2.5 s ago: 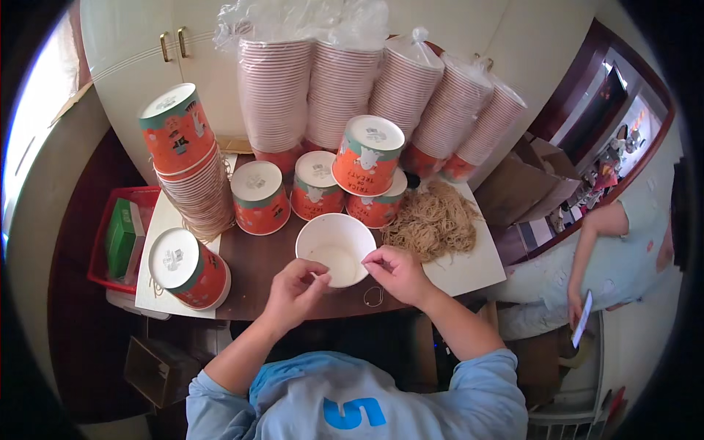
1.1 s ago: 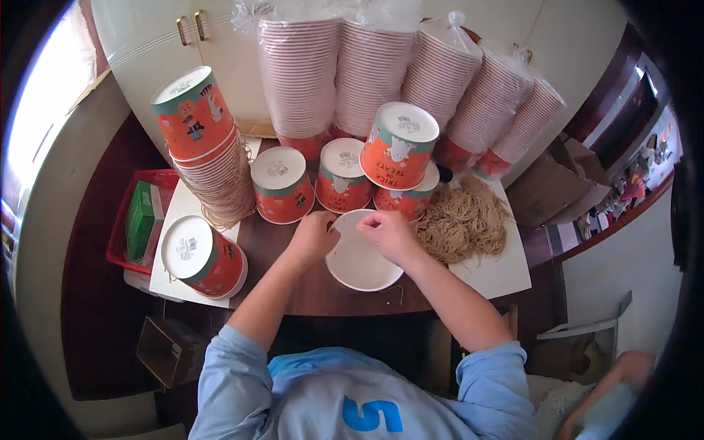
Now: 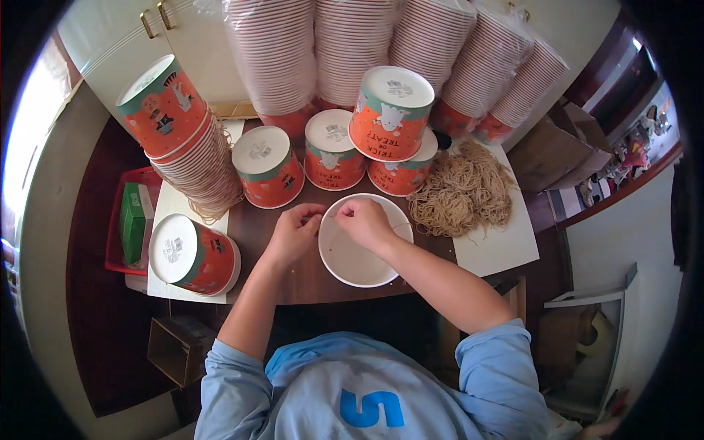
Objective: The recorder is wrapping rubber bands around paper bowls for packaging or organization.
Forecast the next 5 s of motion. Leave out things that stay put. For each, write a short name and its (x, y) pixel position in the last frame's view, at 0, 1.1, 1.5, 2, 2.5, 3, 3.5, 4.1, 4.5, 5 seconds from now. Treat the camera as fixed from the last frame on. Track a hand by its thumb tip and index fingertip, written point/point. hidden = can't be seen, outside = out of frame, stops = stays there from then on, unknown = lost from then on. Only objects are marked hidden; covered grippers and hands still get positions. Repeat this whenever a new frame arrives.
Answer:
orange paper bucket: (365, 242) (362, 239) (361, 234) (331, 227) stops
piece of twine: (396, 228) (342, 229) (316, 246) (345, 265) (342, 290) (339, 269) (343, 265) (327, 263) (328, 262) (315, 264)
left hand: (320, 215)/(324, 209) (307, 236)/(312, 242) (306, 258)/(312, 262) (324, 277)/(329, 279) (333, 281)/(335, 280) (339, 287)/(336, 281) (333, 279)/(337, 264) (327, 272)/(323, 268) (321, 268)/(317, 267) (309, 268)/(314, 267)
right hand: (339, 216)/(341, 219) (356, 257)/(366, 221) (370, 275)/(373, 265) (361, 281)/(367, 279) (354, 282)/(356, 278) (340, 278)/(342, 277) (341, 277)/(343, 276) (336, 267)/(339, 264) (333, 267)/(336, 264) (323, 264)/(318, 262)

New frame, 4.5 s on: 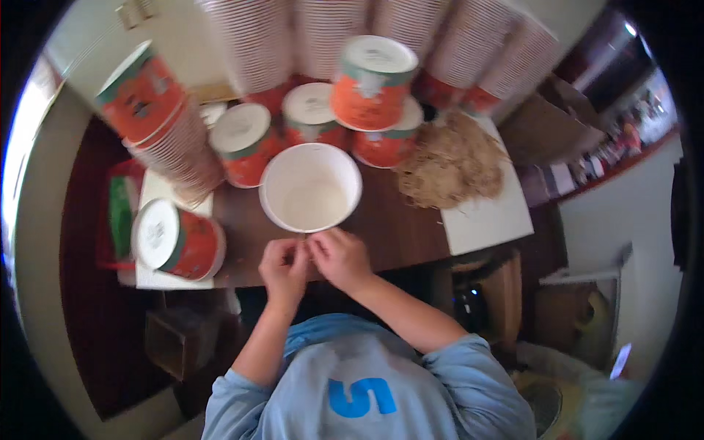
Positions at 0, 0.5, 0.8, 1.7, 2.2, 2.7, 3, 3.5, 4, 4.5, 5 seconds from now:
piece of twine: (305, 239) (292, 242) (303, 256) (300, 246) stops
right hand: (310, 243)/(312, 240) (300, 242)/(295, 240) (303, 244)/(296, 242) (309, 238)/(302, 240) (310, 240)/(305, 237) (312, 236)/(312, 233) (310, 238)/(305, 238) (312, 236)/(311, 237) (308, 239)/(306, 238) (310, 239)/(313, 239) (309, 245)/(313, 238)

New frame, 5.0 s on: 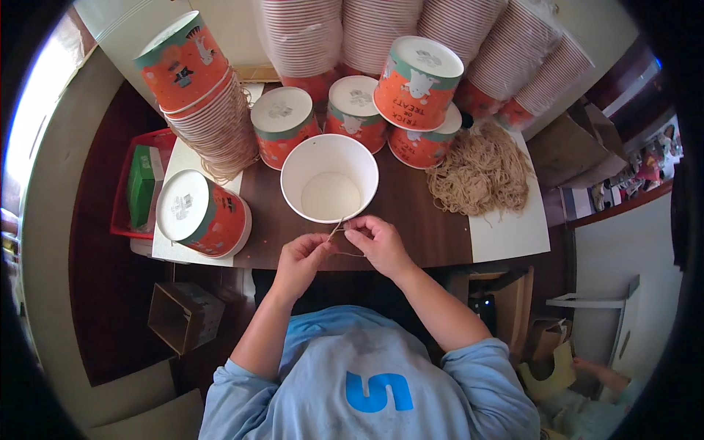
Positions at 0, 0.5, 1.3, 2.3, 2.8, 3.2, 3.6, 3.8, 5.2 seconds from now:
orange paper bucket: (329, 179) (328, 186) (358, 199) (359, 197) (356, 193) (356, 193) (356, 193) (356, 193) (361, 205)
piece of twine: (337, 235) (336, 245) (329, 227) (355, 201) (346, 208) (351, 216) (349, 223) (351, 226) (330, 197)
left hand: (329, 242)/(332, 241) (332, 254)/(333, 251) (265, 233)/(263, 236) (330, 201)/(328, 219) (331, 190)/(346, 212) (341, 212)/(349, 213) (336, 224)/(344, 221) (341, 226)/(347, 228) (306, 194)/(315, 192)
right hand: (346, 235)/(351, 228) (344, 240)/(338, 234) (407, 224)/(401, 217) (384, 194)/(392, 170) (344, 218)/(343, 202) (359, 217)/(355, 210) (362, 222)/(353, 217) (361, 227)/(354, 221) (332, 192)/(333, 190)

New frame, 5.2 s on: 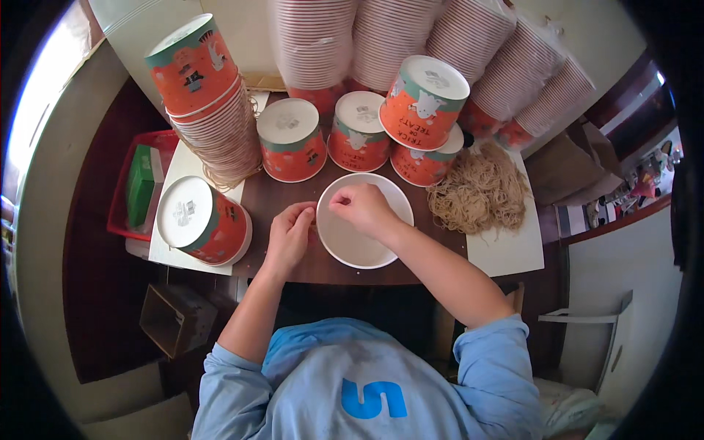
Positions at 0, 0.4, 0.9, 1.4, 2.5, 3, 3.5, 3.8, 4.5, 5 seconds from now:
orange paper bucket: (364, 221) (366, 221) (369, 220) (373, 218) (376, 213) (375, 217) (374, 217) (350, 206) stops
piece of twine: (333, 211) (332, 211) (324, 213) (399, 206) (395, 206) (379, 209) (378, 211) (367, 229) (339, 254) (337, 251)
left hand: (310, 208)/(318, 205) (312, 209)/(319, 207) (316, 215)/(319, 212) (327, 244)/(328, 246) (345, 270)/(345, 257) (338, 268)/(337, 263) (333, 271)/(332, 264) (333, 269)/(334, 268) (336, 266)/(332, 263) (335, 264)/(329, 261)
right hand: (336, 206)/(336, 204) (333, 207)/(333, 208) (329, 210)/(330, 209) (346, 245)/(338, 223) (353, 269)/(351, 262) (358, 268)/(352, 257) (349, 268)/(350, 262) (347, 274)/(351, 272) (343, 264)/(338, 258) (346, 257)/(339, 259)

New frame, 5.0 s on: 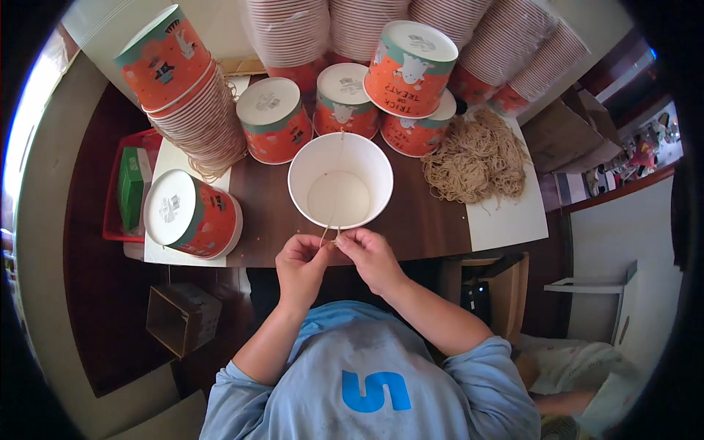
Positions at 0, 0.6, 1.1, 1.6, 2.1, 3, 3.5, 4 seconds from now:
left hand: (330, 245)/(323, 243) (330, 246)/(326, 242) (335, 248)/(335, 243) (329, 244)/(332, 241) (327, 240)/(329, 237) (336, 243)/(333, 238) (344, 242)/(344, 232) (334, 239)/(342, 234)
right hand: (341, 237)/(334, 240) (345, 237)/(334, 235) (344, 236)/(335, 235) (350, 234)/(341, 231) (352, 233)/(349, 233) stops

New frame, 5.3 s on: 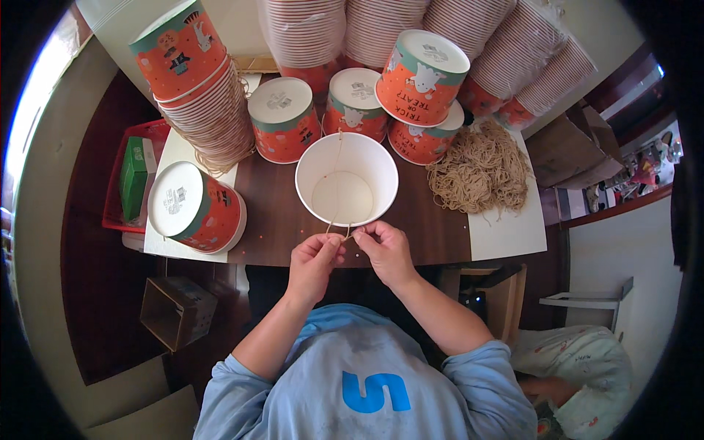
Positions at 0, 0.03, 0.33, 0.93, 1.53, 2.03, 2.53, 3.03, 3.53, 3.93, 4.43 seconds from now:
orange paper bucket: (347, 179) (347, 179) (347, 179) (347, 179) (346, 185) (347, 196) (317, 193) (325, 169) outside (167, 12) (195, 38)
piece of twine: (340, 234) (340, 234) (337, 234) (330, 230) (313, 216) (337, 256) (362, 255) hidden hidden hidden hidden
left hand: (333, 238)/(340, 238) (334, 238)/(341, 238) (333, 241)/(334, 240) (339, 246)/(333, 246) (315, 235)/(312, 242) (325, 274)/(322, 274) (285, 265)/(287, 215) (286, 261)/(239, 169) (61, 117)/(66, 85) (126, 92)/(121, 83) (192, 44)/(142, 38)
right hand: (357, 234)/(357, 236) (357, 234)/(357, 236) (358, 243)/(362, 235) (349, 246)/(349, 239) (357, 237)/(357, 226) (378, 168)/(376, 151) (390, 218)/(392, 178) (361, 256)/(376, 147) (146, 44)/outside (166, 36)/outside (233, 50)/(237, 35)

